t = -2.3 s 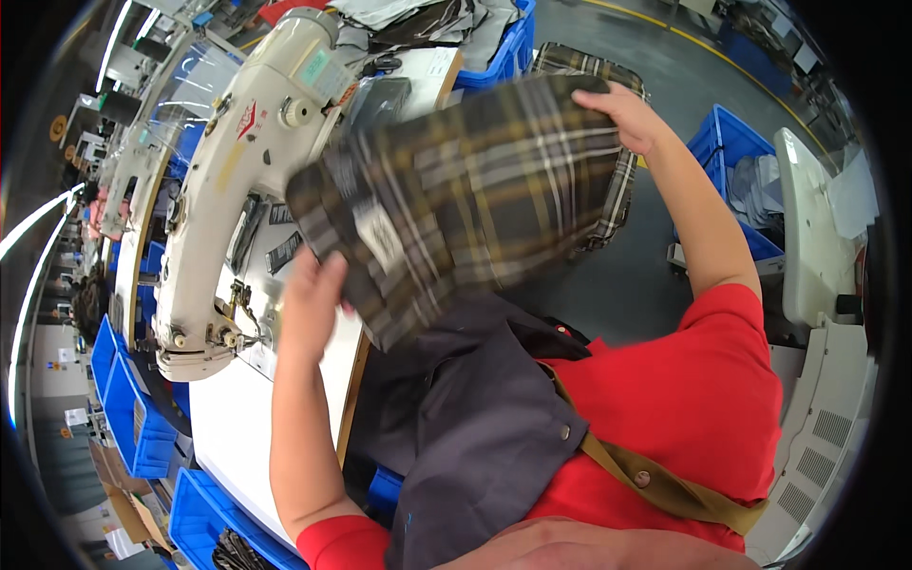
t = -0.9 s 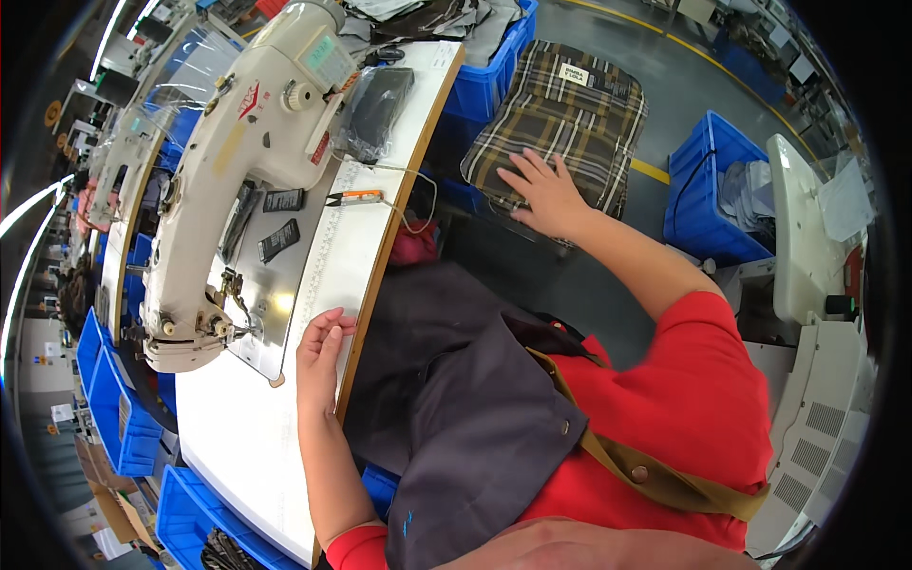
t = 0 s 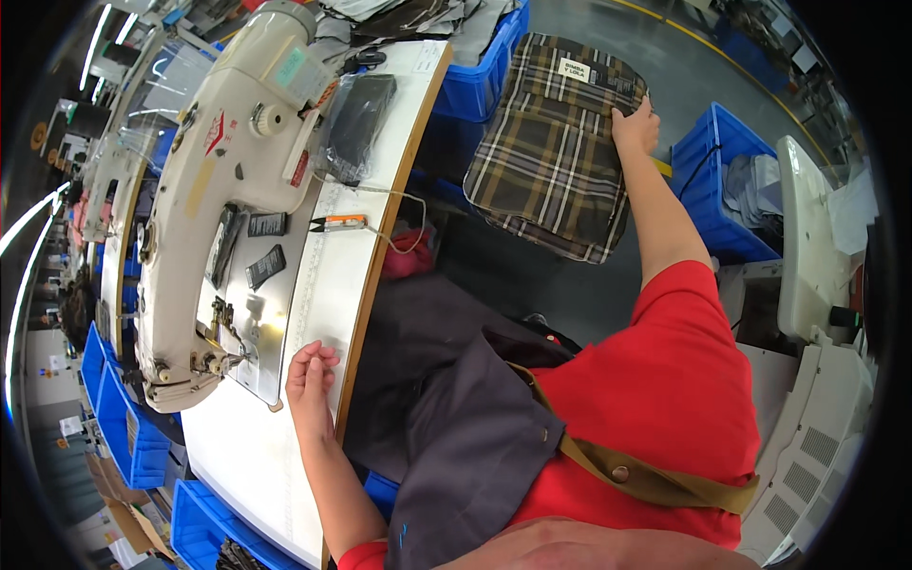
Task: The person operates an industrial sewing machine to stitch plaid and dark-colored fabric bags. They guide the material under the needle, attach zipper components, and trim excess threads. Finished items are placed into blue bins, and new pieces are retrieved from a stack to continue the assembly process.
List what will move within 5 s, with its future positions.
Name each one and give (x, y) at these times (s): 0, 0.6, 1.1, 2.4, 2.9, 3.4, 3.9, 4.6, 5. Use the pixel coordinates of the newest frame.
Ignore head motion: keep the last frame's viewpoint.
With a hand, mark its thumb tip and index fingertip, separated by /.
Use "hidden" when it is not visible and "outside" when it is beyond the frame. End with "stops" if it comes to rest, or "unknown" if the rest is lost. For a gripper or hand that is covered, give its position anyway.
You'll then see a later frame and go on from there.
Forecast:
plaid bag panel with white label: (556, 142) (564, 141) (569, 138) (507, 228) stops
plaid fabric panel with white strap: hidden hidden hidden hidden hidden outside (277, 504) (314, 451) (313, 449)
left hand: (316, 356)/(317, 341) (312, 351)/(313, 338) (317, 361)/(319, 348) outside outside outside (305, 490)/(305, 492) (339, 467)/(337, 467) (386, 448)/(377, 439)
right hand: (616, 107)/(644, 96) (626, 111)/(643, 91) (518, 192)/(526, 146) (350, 272)/(337, 265) (347, 277)/(332, 271) (347, 277)/(332, 272) (342, 286)/(327, 282) (293, 415)/(286, 410) (302, 424)/(295, 413)

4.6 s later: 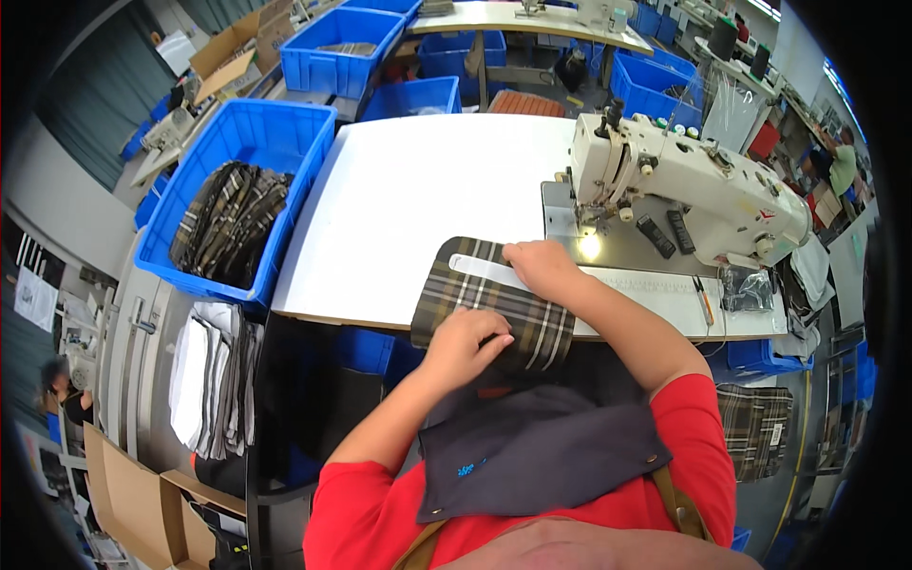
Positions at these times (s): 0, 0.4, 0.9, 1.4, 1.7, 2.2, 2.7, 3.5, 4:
plaid fabric panel with white strap: (493, 302) (490, 298) (437, 237) (446, 271) (454, 275) (442, 273) stops
dark fabric panel with gray pocket lining: hidden hidden hidden hidden hidden hidden (203, 376) (165, 286) (477, 257)
left hand: (511, 342)/(504, 337) (532, 381)/(534, 369) (574, 352)/(575, 308) (323, 245)/(330, 235) (340, 254)/(339, 234) (386, 274)/(369, 245) (213, 330)/(191, 317) (134, 308)/(138, 302) (375, 199)/(386, 195)
right hand: (511, 268)/(514, 260) (512, 282)/(523, 274) (467, 154)/(457, 171) (561, 249)/(557, 242) (551, 305)/(552, 274) (550, 314)/(552, 272) (558, 307)/(559, 272) (557, 304)/(557, 269) (562, 279)/(559, 238)

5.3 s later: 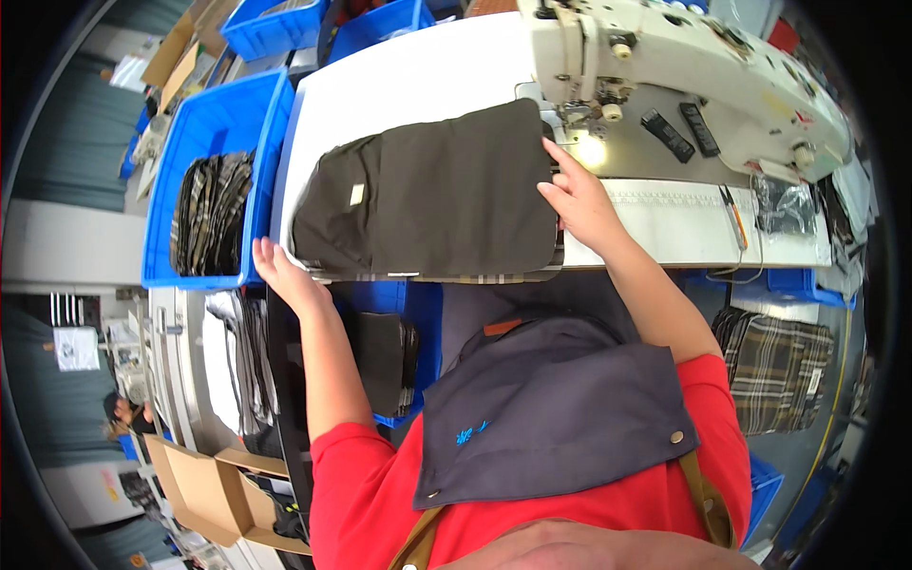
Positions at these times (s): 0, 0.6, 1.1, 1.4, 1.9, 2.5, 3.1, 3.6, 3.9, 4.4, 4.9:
plaid fabric panel with white strap: (477, 279) (539, 274) (540, 281) (538, 286) (540, 288) (543, 292) (549, 295) (555, 289) (561, 275) (562, 271) (556, 258)
dark fabric panel with gray pocket lining: (428, 197) (442, 197) (446, 207) (449, 207) (450, 208) (451, 209) (455, 210) (456, 208) (459, 193) (457, 191) (450, 181)
left hand: (273, 245)/(260, 235) (510, 115)/(509, 107) (515, 141)/(509, 137) (527, 145)/(519, 143) (524, 146)/(514, 143) (527, 142)/(514, 142) (526, 140)/(513, 139) (530, 138)/(522, 124) (543, 128)/(539, 107) (546, 127)/(542, 100) (542, 112)/(529, 87)
right hand: (541, 190)/(544, 144) (555, 199)/(542, 178) (553, 224)/(544, 193) (555, 242)/(557, 220) (551, 246)/(552, 211) (557, 255)/(556, 239) (564, 246)/(556, 227) (568, 244)/(563, 225) (575, 233)/(571, 217) (573, 231)/(576, 213) (570, 225)/(576, 203)

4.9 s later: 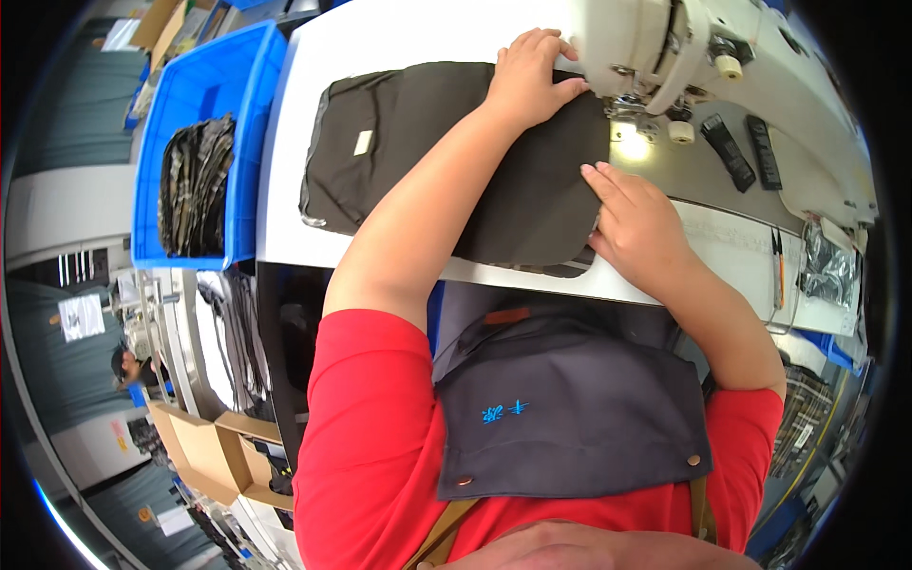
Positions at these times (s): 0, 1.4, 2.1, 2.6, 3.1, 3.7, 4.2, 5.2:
dark fabric panel with gray pocket lining: (456, 161) (454, 164) (478, 167) (482, 169) (475, 166) (470, 143) (472, 105) (463, 81)
left hand: (578, 86)/(564, 53) (324, 200)/(303, 174) (545, 252)/(573, 242) (558, 267)/(573, 264) (565, 266)/(584, 247) (574, 238)/(599, 204) (581, 186)/(599, 153) (569, 136)/(594, 130)
right hand: (594, 234)/(604, 211) (574, 271)/(590, 262) (578, 279)/(585, 262) (582, 295)/(580, 280) (598, 295)/(592, 267) (613, 271)/(603, 242) (621, 223)/(607, 193) (626, 171)/(609, 138)

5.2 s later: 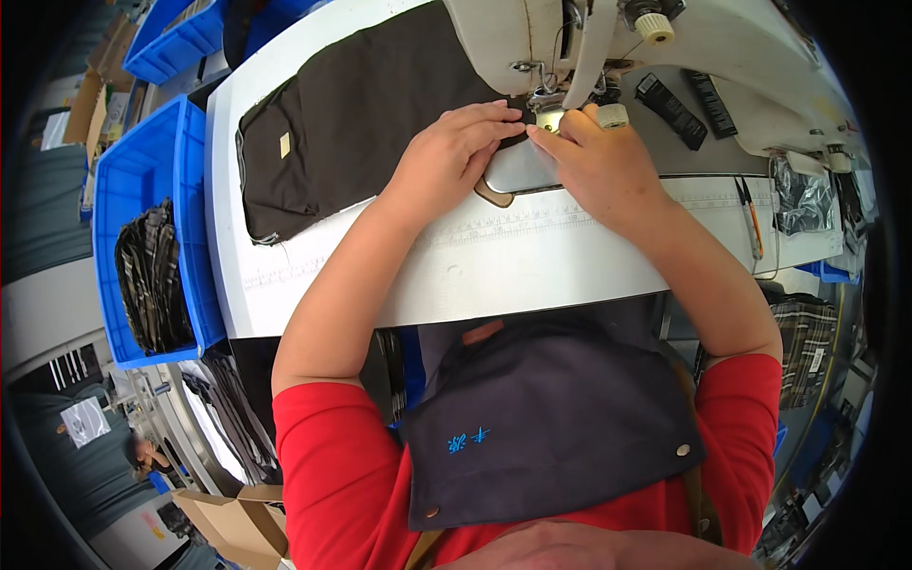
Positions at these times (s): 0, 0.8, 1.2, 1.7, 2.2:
dark fabric panel with gray pocket lining: (370, 117) (382, 210) (403, 219) (418, 217) (423, 221)
left hand: (494, 142)/(518, 128) (523, 158)/(527, 119) (525, 151)/(529, 116) (531, 154)/(529, 112) (312, 331)/(298, 326)
right hand: (564, 161)/(537, 132) (564, 151)/(546, 130) (565, 150)/(550, 132) (564, 156)/(553, 139) (519, 333)/(516, 298)

